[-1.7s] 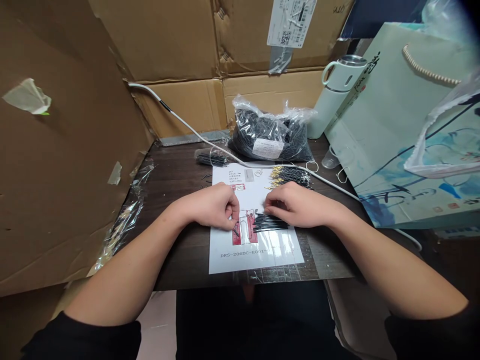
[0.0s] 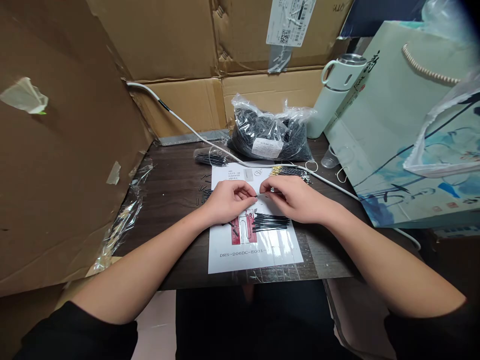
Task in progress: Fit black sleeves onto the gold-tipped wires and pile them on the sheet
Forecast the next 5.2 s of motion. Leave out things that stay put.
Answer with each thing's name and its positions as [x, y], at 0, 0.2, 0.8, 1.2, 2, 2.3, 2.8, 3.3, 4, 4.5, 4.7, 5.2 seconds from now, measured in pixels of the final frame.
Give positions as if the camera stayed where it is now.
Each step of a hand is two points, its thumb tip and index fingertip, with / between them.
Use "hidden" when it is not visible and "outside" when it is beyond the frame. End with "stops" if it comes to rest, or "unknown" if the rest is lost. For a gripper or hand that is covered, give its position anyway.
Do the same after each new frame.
gold-tipped black wire: [266, 194] [266, 196] [268, 197] [266, 198] [265, 197] [265, 197] [265, 196] [265, 194] [264, 179] [266, 178] [263, 184] [262, 186]
small black sleeve: [257, 196] [258, 196] [259, 197] [260, 198] [259, 197] [259, 197] [258, 196] [259, 194] [259, 187] [232, 189] hidden hidden
left hand: [258, 200]/[256, 199] [260, 201]/[256, 199] [261, 201]/[259, 201] [260, 200]/[259, 202] [261, 200]/[259, 200] [261, 201]/[257, 199] [261, 202]/[259, 196] [260, 199]/[261, 194] [260, 185]/[259, 191] [230, 194]/[231, 195] [216, 196]/[216, 198] [232, 211]/[234, 212]
right hand: [271, 195]/[264, 196] [268, 197]/[264, 196] [274, 200]/[269, 200] [269, 199]/[267, 202] [266, 197]/[267, 200] [266, 198]/[267, 200] [265, 197]/[266, 198] [267, 196]/[267, 196] [268, 184]/[270, 185] [271, 181]/[273, 183] [269, 187]/[270, 189] [268, 190]/[268, 192]

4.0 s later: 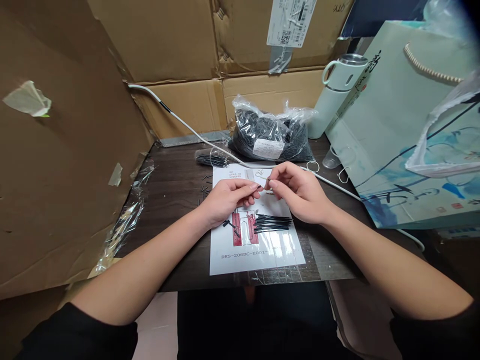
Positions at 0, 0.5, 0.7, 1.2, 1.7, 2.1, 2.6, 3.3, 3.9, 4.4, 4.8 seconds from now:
gold-tipped black wire: [265, 180] [267, 179] [265, 185] stops
small black sleeve: [260, 188] [233, 190] hidden hidden hidden hidden hidden hidden hidden hidden hidden
small black sleeve: hidden hidden hidden [233, 210] [255, 189] [256, 189] [258, 191] stops
left hand: [262, 186]/[261, 192] [231, 195]/[232, 196] [217, 197]/[218, 199] [234, 212]/[235, 213] [257, 194]/[256, 190] [255, 193]/[257, 189] [257, 194]/[258, 190] stops
right hand: [270, 185]/[272, 186] [273, 182]/[274, 184] [271, 188]/[271, 190] [269, 191]/[269, 193] stops

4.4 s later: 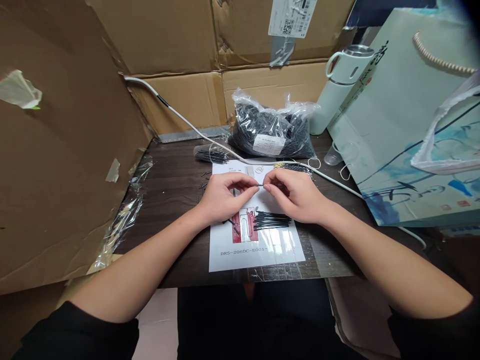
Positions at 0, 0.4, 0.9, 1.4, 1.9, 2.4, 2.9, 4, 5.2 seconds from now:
gold-tipped black wire: [264, 185] [264, 185] [265, 186] [266, 202] hidden hidden hidden hidden hidden
small black sleeve: [260, 185] [260, 185] [260, 186] [259, 201] hidden hidden hidden hidden hidden
small black sleeve: hidden hidden hidden hidden hidden hidden [225, 211] [253, 194] [256, 193]
left hand: [260, 190]/[259, 187] [259, 190]/[258, 187] [259, 193]/[258, 187] [230, 180]/[234, 179] [226, 189]/[226, 189] [221, 205]/[223, 206] [221, 213]/[218, 214] [253, 201]/[254, 195] [258, 197]/[256, 195]
right hand: [269, 188]/[268, 190] [269, 187]/[268, 190] [269, 187]/[268, 190] [269, 203]/[270, 206] [277, 195]/[280, 196] [278, 190]/[283, 195] [274, 192]/[279, 194] [275, 189]/[280, 192] [271, 185]/[270, 189]

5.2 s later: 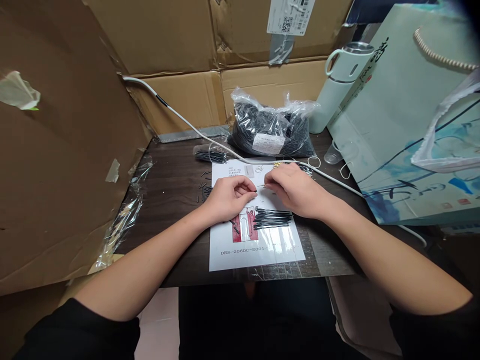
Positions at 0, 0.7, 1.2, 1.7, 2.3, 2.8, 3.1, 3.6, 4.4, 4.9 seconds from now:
gold-tipped black wire: [266, 186] [264, 191] [265, 191] [264, 194] [265, 192] [265, 191] [265, 190] [265, 191] [267, 208] hidden
small black sleeve: [256, 192] [257, 192] [258, 192] [259, 194] [261, 193] [260, 192] [261, 191] [260, 192] [259, 207] hidden
left hand: [258, 196]/[256, 194] [259, 197]/[256, 194] [259, 196]/[256, 195] [260, 198]/[259, 197] [260, 197]/[259, 196] [260, 196]/[259, 192] [260, 196]/[259, 193] [258, 197]/[258, 191] [230, 216]/[235, 217] [236, 230]/[240, 232]
right hand: [271, 184]/[270, 188] [272, 190]/[267, 194] [272, 190]/[268, 195] [268, 192]/[267, 196] [269, 196]/[265, 191] [270, 194]/[264, 190] [271, 194]/[265, 190] [273, 194]/[265, 191] [277, 204]/[268, 207] [291, 195]/[292, 198]

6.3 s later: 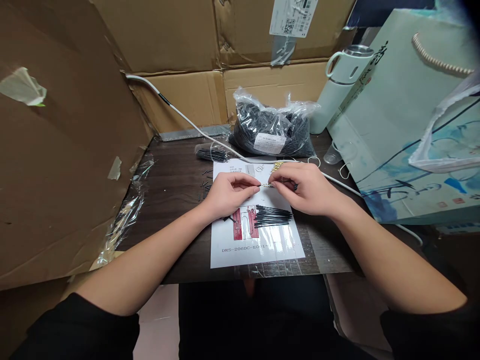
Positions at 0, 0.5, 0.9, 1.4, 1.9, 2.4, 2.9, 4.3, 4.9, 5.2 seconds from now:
gold-tipped black wire: [269, 185] [268, 186] [268, 189] [267, 189] [266, 189] [264, 188] [265, 187] [266, 188] [268, 205] [268, 207]
small black sleeve: [259, 186] [261, 188] [262, 190] [263, 190] [263, 189] [260, 188] [261, 187] [262, 188] [260, 205] [260, 206]
left hand: [262, 190]/[260, 186] [262, 191]/[261, 188] [261, 193]/[262, 191] [262, 193]/[262, 191] [262, 192]/[262, 191] [260, 192]/[260, 188] [260, 191]/[261, 189] [259, 193]/[261, 188] [229, 215]/[239, 216] [234, 219]/[240, 222]
right hand: [277, 185]/[272, 187] [277, 188]/[272, 190] [273, 189]/[272, 194] [272, 189]/[270, 193] [271, 190]/[269, 193] [268, 188]/[267, 193] [269, 188]/[268, 191] [270, 188]/[269, 191] [269, 200]/[269, 205] [270, 206]/[270, 212]

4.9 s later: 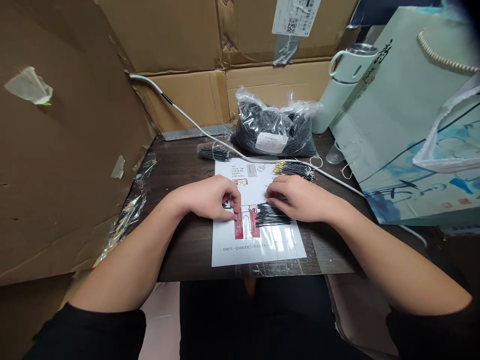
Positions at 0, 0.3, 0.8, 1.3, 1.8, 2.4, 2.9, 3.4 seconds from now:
pile of sleeved black wires: [275, 216] [275, 216] [271, 225] [271, 229] stops
gold-tipped black wire: hidden hidden hidden [277, 185] [272, 181] [268, 189] [267, 191] [267, 193]
small black sleeve: hidden [237, 218] [254, 194] [259, 191] [257, 192] [259, 192] stops
left hand: [231, 214]/[240, 215] [236, 218]/[241, 221] [252, 197]/[252, 199] [257, 194]/[261, 194] [258, 196]/[256, 194] [259, 195]/[256, 194] [260, 196]/[259, 196] [261, 197]/[261, 197]
right hand: [271, 200]/[270, 204] [271, 206]/[271, 212] [272, 216]/[266, 223] [279, 187]/[278, 188] [277, 182]/[276, 186] [274, 189]/[271, 194] stops

